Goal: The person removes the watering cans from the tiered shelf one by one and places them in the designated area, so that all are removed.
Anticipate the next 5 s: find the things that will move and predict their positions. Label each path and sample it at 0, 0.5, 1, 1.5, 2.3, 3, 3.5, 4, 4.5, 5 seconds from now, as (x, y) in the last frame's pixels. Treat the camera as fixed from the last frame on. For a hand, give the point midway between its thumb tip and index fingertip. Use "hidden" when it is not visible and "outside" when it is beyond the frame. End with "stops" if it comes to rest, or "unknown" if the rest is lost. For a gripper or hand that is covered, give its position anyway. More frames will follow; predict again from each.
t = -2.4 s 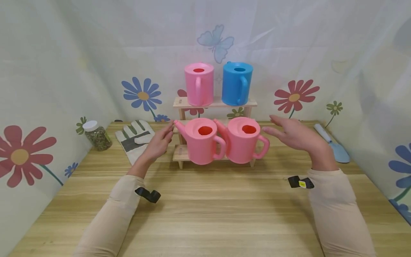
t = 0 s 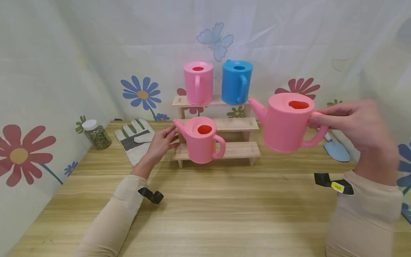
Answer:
coral pink watering can: (287, 123) (303, 120) (298, 119) (282, 126) (265, 126) (262, 123) (261, 123) (262, 127) stops
right hand: (307, 119) (319, 115) (310, 113) (289, 118) (269, 121) (264, 123) (264, 123) (265, 112) (237, 119) (214, 136)

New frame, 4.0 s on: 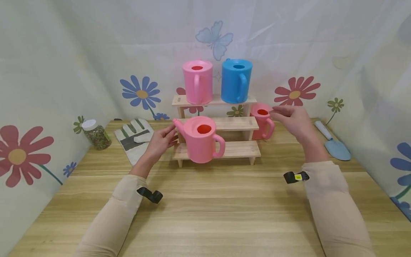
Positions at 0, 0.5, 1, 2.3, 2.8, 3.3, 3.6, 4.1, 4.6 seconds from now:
coral pink watering can: (200, 140) (200, 140) (200, 140) (211, 130) (248, 106) (288, 93) (302, 95) (310, 109) (299, 120)
right hand: (265, 111) (237, 118) (214, 135) (224, 125) (269, 106) (311, 95) (321, 96) (319, 102) (304, 111)

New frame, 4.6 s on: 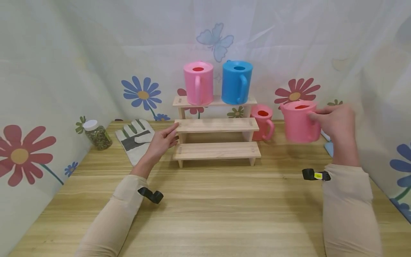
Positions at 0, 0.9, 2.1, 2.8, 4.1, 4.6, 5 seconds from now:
coral pink watering can: (299, 121) (285, 125) (284, 124) (290, 117) stops
right hand: (304, 112) (289, 120) (288, 119) (279, 106) (248, 91) (239, 80) (238, 78)

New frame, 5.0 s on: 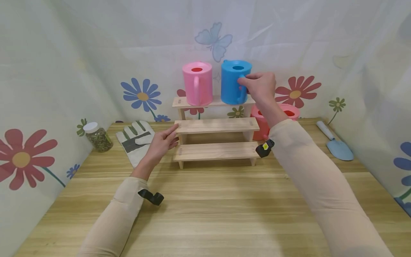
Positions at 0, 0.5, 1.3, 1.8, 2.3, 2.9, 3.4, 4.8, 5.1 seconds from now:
blue watering can: (235, 83) (236, 84) (268, 100) (288, 123) (299, 138) (281, 143) (277, 145) (273, 143) (272, 141)
right hand: (237, 77) (241, 79) (283, 96) (303, 115) (310, 125) (286, 132) (282, 134) (282, 141) (283, 131)

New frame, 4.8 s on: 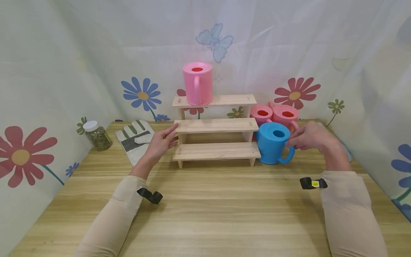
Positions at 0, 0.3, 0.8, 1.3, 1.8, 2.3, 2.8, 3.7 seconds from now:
right hand: (281, 142) (283, 131) (261, 114) (239, 112) (204, 93) (191, 87) (194, 82) (206, 82)

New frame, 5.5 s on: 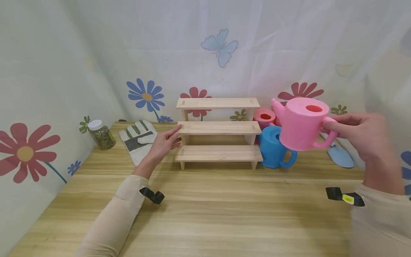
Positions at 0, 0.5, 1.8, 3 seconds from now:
bright pink watering can: (302, 125) (328, 137) (309, 154) (305, 152)
right hand: (318, 123) (343, 131) (317, 148) unknown

